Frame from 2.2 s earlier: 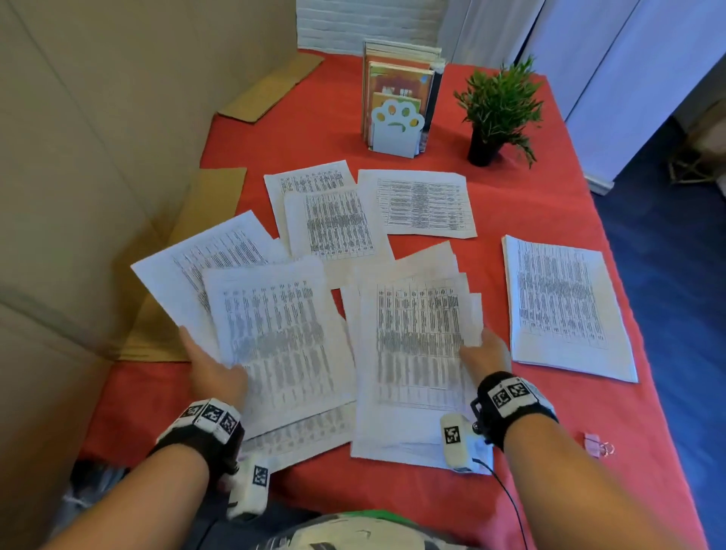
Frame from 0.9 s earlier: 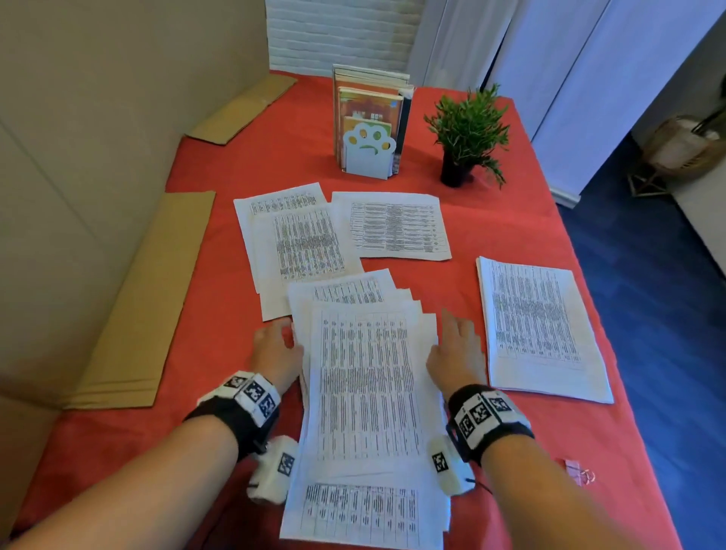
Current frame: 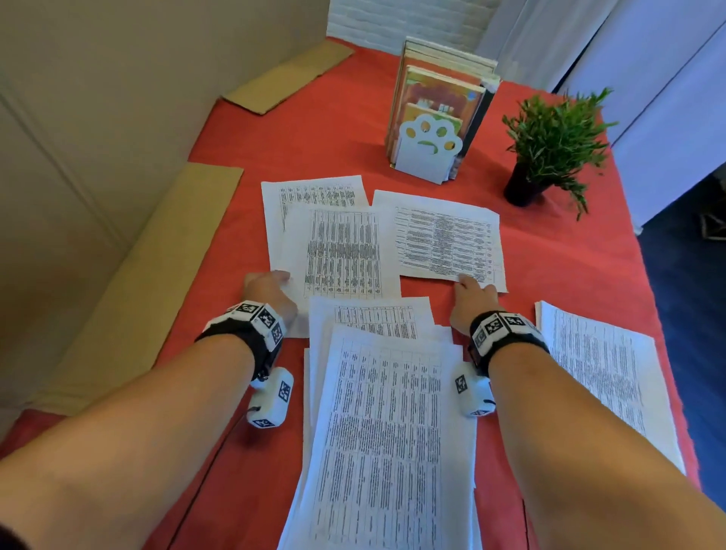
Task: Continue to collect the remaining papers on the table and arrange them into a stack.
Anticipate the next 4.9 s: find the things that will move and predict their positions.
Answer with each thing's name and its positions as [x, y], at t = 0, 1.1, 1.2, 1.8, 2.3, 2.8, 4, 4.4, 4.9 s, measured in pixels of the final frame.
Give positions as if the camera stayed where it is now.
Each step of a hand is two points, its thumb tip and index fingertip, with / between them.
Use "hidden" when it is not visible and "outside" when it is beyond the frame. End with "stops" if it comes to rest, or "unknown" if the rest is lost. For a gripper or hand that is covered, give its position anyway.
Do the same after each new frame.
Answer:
loose printed sheets: [386, 437] [375, 426] [371, 425] [386, 465] [390, 453] [376, 433] [422, 360] [419, 368] [427, 406]
few overlapping printed sheets: [335, 252] [245, 251] [232, 256] [307, 348] hidden hidden hidden hidden hidden
left hand: [279, 304]/[282, 277] [168, 280]/[159, 260] [144, 283]/[134, 270] [262, 399]/[251, 414] [332, 474]/[308, 482] [324, 430]/[309, 391] [374, 419]/[328, 338] [388, 412]/[327, 333] [356, 402]/[365, 329]
right hand: [466, 312]/[455, 289] [341, 468]/[332, 429] [383, 445]/[375, 407] [488, 464]/[484, 446] [502, 522]/[494, 539] [470, 483]/[476, 455] [505, 476]/[551, 410] [490, 496]/[496, 424] [492, 497]/[489, 425]

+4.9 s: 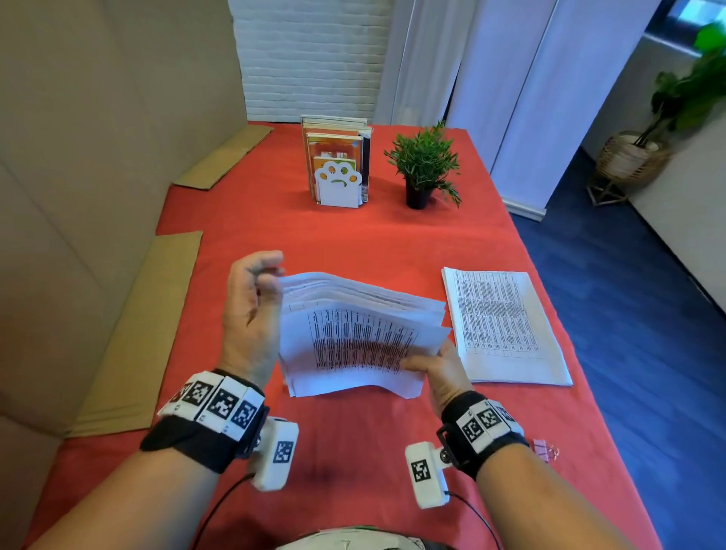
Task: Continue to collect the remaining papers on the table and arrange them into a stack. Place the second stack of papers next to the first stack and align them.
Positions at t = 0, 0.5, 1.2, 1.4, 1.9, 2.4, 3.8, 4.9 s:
loose printed sheets: [361, 337] [355, 343] [355, 336] [358, 339] [354, 331] [357, 330] [354, 386] hidden
neat stack of printed papers: [504, 324] [504, 324] [504, 324] [504, 324] [504, 324] [504, 324] [500, 324] [337, 371]
left hand: [275, 271]/[282, 258] [313, 352]/[292, 308] [305, 351]/[296, 303] [324, 347]/[300, 312] [311, 298]/[290, 289] [316, 325]/[292, 301] [317, 392]/[307, 382] [269, 359]/[272, 368]
right hand: [402, 366]/[399, 334] [399, 357]/[406, 324] [409, 342]/[431, 281] [401, 351]/[407, 319] [384, 349]/[385, 338] [391, 336]/[389, 341] [544, 371]/[564, 356] [393, 390]/[387, 372]

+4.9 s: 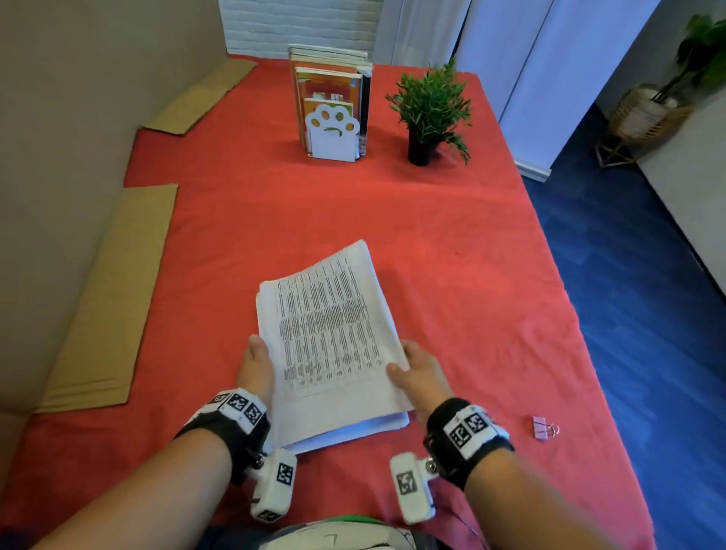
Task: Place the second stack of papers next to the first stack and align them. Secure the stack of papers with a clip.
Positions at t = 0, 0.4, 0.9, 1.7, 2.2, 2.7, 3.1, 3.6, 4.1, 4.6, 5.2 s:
neat stack of printed papers: [330, 344] [327, 346] [335, 317] [309, 311] [324, 312] [341, 314] [374, 347] [380, 395] [379, 397] [368, 388] [370, 385]
pink binder clip: [543, 429] [543, 429] [543, 429] [543, 429] [543, 429] [543, 429] [543, 429] [539, 428] [412, 380] [376, 381] [374, 382]
left hand: [254, 334]/[259, 341] [278, 347]/[274, 332] [297, 327]/[277, 297] [298, 321]/[297, 291] [296, 307]/[296, 291] [302, 325]/[304, 309] [327, 345]/[324, 342] [331, 390]/[320, 383] [334, 396]/[325, 397] [321, 365]/[296, 327] [344, 308]/[346, 313]
right hand: [390, 368]/[384, 350] [385, 352]/[408, 318] [398, 331]/[402, 291] [364, 314]/[335, 231] [421, 267]/[410, 225] [398, 308]/[404, 299] [430, 335]/[430, 323] [548, 424]/[571, 420] [415, 371]/[418, 388] [386, 375]/[376, 373] [381, 378]/[368, 366]

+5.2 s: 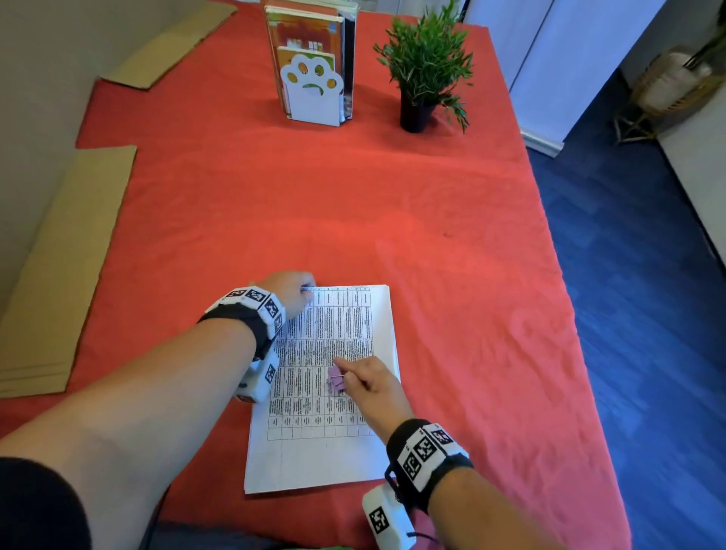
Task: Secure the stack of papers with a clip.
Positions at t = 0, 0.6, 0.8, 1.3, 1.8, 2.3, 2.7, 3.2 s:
neat stack of printed papers: [322, 388] [323, 389] [321, 390] [312, 391] [312, 399] [306, 344] [317, 308] [396, 231]
pink binder clip: [337, 378] [305, 282] [300, 292] [297, 293] [303, 308] [252, 257] [264, 219] [391, 168]
left hand: [312, 293]/[313, 299] [304, 295]/[307, 301] [305, 296]/[305, 301] [300, 292]/[300, 297] [306, 305]/[303, 312] [253, 258]/[257, 267] [237, 274]/[226, 243] [244, 431]/[235, 348]
right hand: [347, 373]/[333, 359] [329, 280]/[323, 280] [334, 286]/[322, 287] [336, 323]/[325, 324] [325, 316]/[321, 264] [372, 330]/[372, 310] [412, 330]/[399, 334] [458, 277]/[442, 277]

